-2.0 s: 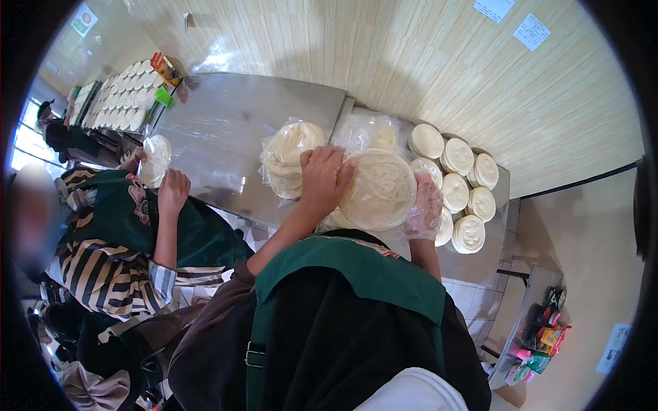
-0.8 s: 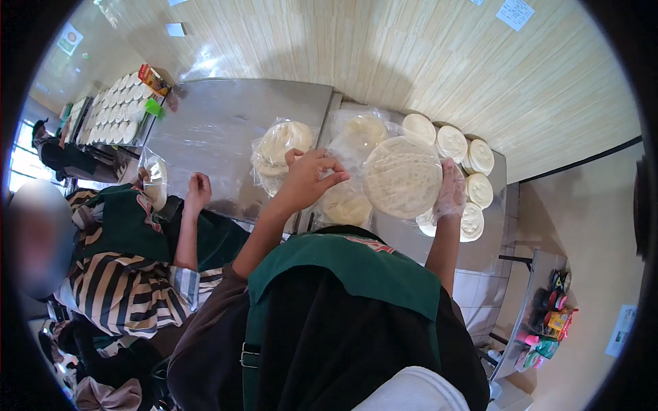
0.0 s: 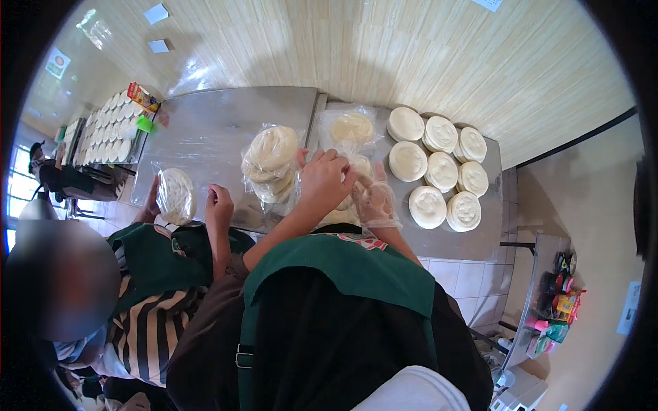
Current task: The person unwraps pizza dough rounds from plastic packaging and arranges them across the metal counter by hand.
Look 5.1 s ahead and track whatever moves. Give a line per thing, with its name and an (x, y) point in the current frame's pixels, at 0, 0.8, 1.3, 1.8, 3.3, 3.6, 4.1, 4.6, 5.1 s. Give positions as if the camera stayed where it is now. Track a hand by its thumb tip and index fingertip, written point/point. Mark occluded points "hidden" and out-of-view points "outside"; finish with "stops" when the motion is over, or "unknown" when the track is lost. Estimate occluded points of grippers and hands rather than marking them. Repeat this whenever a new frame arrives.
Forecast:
pizza dough round: (356, 173) (385, 170) (394, 182) (405, 158) stops
pizza dough round: hidden hidden hidden (348, 214) (347, 184) (334, 153) (325, 146) (346, 165) (341, 189)
clear plastic wrappers: (334, 190) (346, 176) (343, 173) (348, 201) (288, 162) (300, 177) (303, 177) (279, 134) (310, 121)
left hand: (350, 169)/(343, 174) (355, 172)/(363, 151) (308, 166)/(323, 172) (342, 197)/(341, 195) (280, 170)/(282, 165) (290, 156)/(305, 161) (294, 159)/(305, 159) (275, 152)/(279, 145) (299, 150)/(297, 142)
right hand: (353, 190)/(365, 167) (409, 177)/(408, 158) (409, 196)/(412, 185) (389, 200)/(411, 168) (357, 180)/(364, 176) (350, 182)/(351, 179) (363, 163)/(369, 142) (376, 151)/(374, 144) (363, 158)/(359, 156)

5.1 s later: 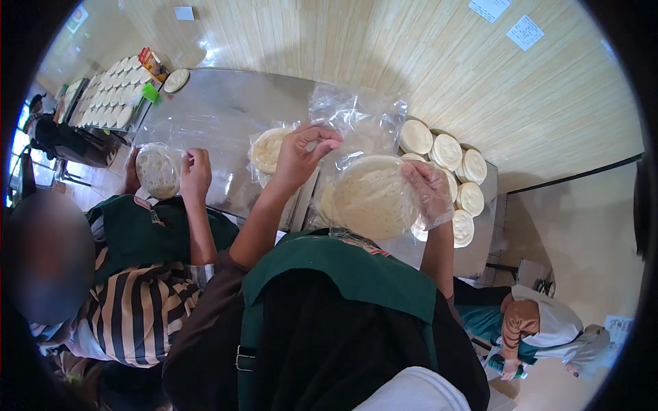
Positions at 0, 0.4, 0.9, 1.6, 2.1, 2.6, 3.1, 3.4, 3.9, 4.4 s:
pizza dough round: (376, 197) (380, 197) (374, 199) (379, 191) (378, 202) (375, 199) (386, 185) (393, 182) (416, 175) (416, 175)
clear plastic wrappers: (357, 119) (359, 119) (370, 127) (340, 132) (342, 158) (343, 214) (345, 204) (351, 198) (356, 198) (362, 186)
left hand: (339, 147)/(337, 139) (334, 141)/(333, 139) (353, 152)/(349, 148) (332, 144)/(333, 149) (335, 172)/(333, 173) (353, 193)/(347, 201) (340, 183)/(342, 201) (350, 199)/(339, 196) (369, 196)/(361, 194) (365, 194)/(365, 187)
right hand: (404, 169)/(397, 166) (409, 168)/(402, 167) (406, 167)/(399, 171) (416, 169)/(410, 169) (421, 197)/(415, 194) (411, 207)/(396, 197) (414, 182)/(403, 180) (436, 179)/(424, 177) (400, 193)/(405, 187) (395, 195)/(410, 182)

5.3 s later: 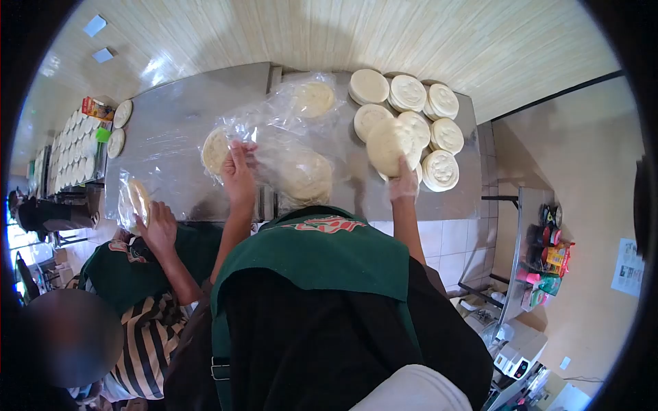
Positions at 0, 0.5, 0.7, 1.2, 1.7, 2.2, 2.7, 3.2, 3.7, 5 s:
pizza dough round: (393, 147) (397, 163) (396, 163) (407, 172) (407, 172) (407, 172) hidden hidden hidden hidden
stack of dough rounds: (402, 169) (402, 169) (402, 169) (402, 169) (402, 169) (402, 169) (402, 166) (398, 168) (240, 109) (164, 131)
clear plastic wrappers: (272, 134) (286, 145) (287, 145) (305, 173) (331, 189) (322, 182) (313, 194) (315, 207) (244, 229) (286, 181)
left hand: (233, 144)/(252, 149) (243, 148)/(261, 156) (244, 151)/(260, 158) (288, 159)/(288, 162) (318, 181)/(311, 172) (297, 182)/(296, 182) (299, 201)/(299, 203) (296, 220)/(295, 219) (226, 250)/(229, 237) (258, 191)/(267, 184)
right hand: (403, 155)/(404, 150) (399, 176)/(413, 180) (397, 163)/(400, 168) (360, 162)/(394, 131) (332, 200)/(333, 187) (392, 152)/(392, 146) (409, 166)/(405, 163) (413, 177)/(407, 170) (257, 104)/(257, 96) (304, 164)/(305, 143)

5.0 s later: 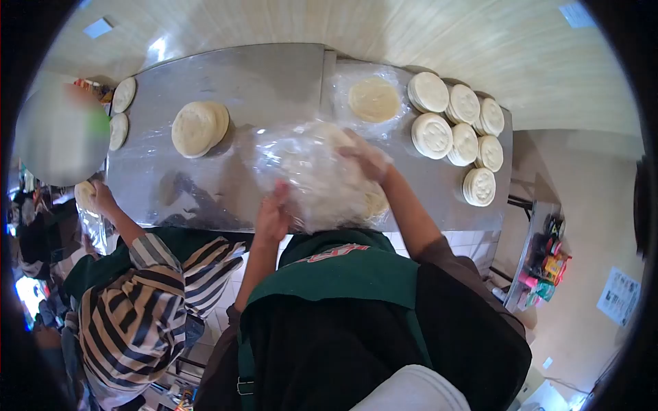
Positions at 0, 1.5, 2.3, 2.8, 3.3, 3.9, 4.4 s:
stack of dough rounds: (432, 136) (299, 127) (256, 117) stops
stack of dough rounds: (428, 92) (428, 92) (425, 87) (424, 74) (272, 75) stops
clear plastic wrappers: (314, 177) (363, 201) (365, 174) (384, 170) (352, 175) (368, 191) (386, 168)
clear plastic sheet: hidden hidden hidden (203, 132) (203, 132) (203, 132) (434, 126)
left hand: (279, 184)/(289, 178) (337, 225)/(341, 222) (346, 195)/(353, 188) (374, 193)/(371, 183) (343, 201)/(345, 192) (349, 200)/(344, 189) (366, 164)/(366, 170)
right hand: (339, 157)/(338, 134) (313, 112)/(303, 115) (443, 93)/(433, 91) (428, 80)/(441, 85) (309, 60)/(325, 45) (413, 144)/(404, 124) (434, 99)/(424, 96)

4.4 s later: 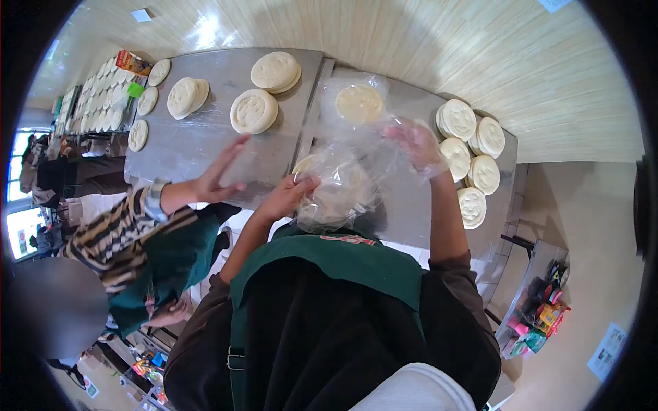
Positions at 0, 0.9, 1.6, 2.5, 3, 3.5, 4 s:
stack of dough rounds: (187, 98) (187, 98) (187, 98) (187, 98) (181, 100) (173, 103) (164, 105)
clear plastic wrappers: (334, 190) (321, 183) (316, 188) hidden hidden hidden hidden
yellowish dough round: (359, 104) (359, 104) (392, 113) (400, 84) (264, 72) (272, 70) (272, 70)
pizza dough round: hidden hidden hidden hidden hidden (155, 104) (137, 153)
left hand: (314, 186)/(317, 188) (296, 188)/(300, 182) (306, 204)/(313, 194) (338, 96)/(318, 104) (170, 108)/(167, 120) (165, 104)/(161, 109) (127, 150)/(131, 157)
right hand: (392, 132)/(385, 127) (350, 142)/(338, 137) (405, 115)/(400, 108) (405, 111)/(410, 101) (232, 74)/(240, 64) (169, 102)/(176, 87) (139, 145)/(147, 142)

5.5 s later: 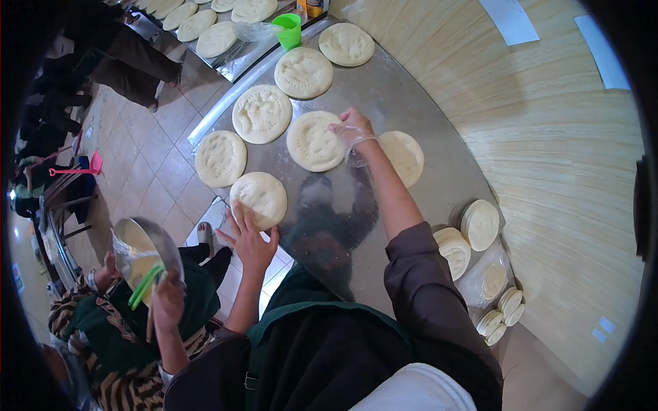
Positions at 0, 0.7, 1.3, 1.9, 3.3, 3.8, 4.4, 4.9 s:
stack of dough rounds: (452, 253) (452, 253) (452, 253) (452, 253) (452, 253) (452, 253) (445, 254) (341, 264)
pizza dough round: (317, 141) (305, 147) (305, 147) (305, 147) (305, 147) (301, 149) (310, 151) (310, 151)
pizza dough round: (400, 157) (416, 122) (386, 78) stops
pizza dough round: hidden (394, 162) (358, 119) stops
left hand: (274, 228)/(250, 212) (387, 169)/(367, 142) (366, 141)/(362, 113) (272, 88)/(262, 72) (254, 108)/(234, 95) (206, 174)/(193, 165) (376, 243)/(376, 225) (325, 271)/(313, 261)
right hand: (329, 128)/(344, 119) (429, 117)/(429, 116) (394, 90)/(406, 89) (353, 94)/(376, 71) (349, 113)/(373, 88) (295, 171)/(301, 141) (449, 259)/(459, 258) (353, 288)/(374, 264)

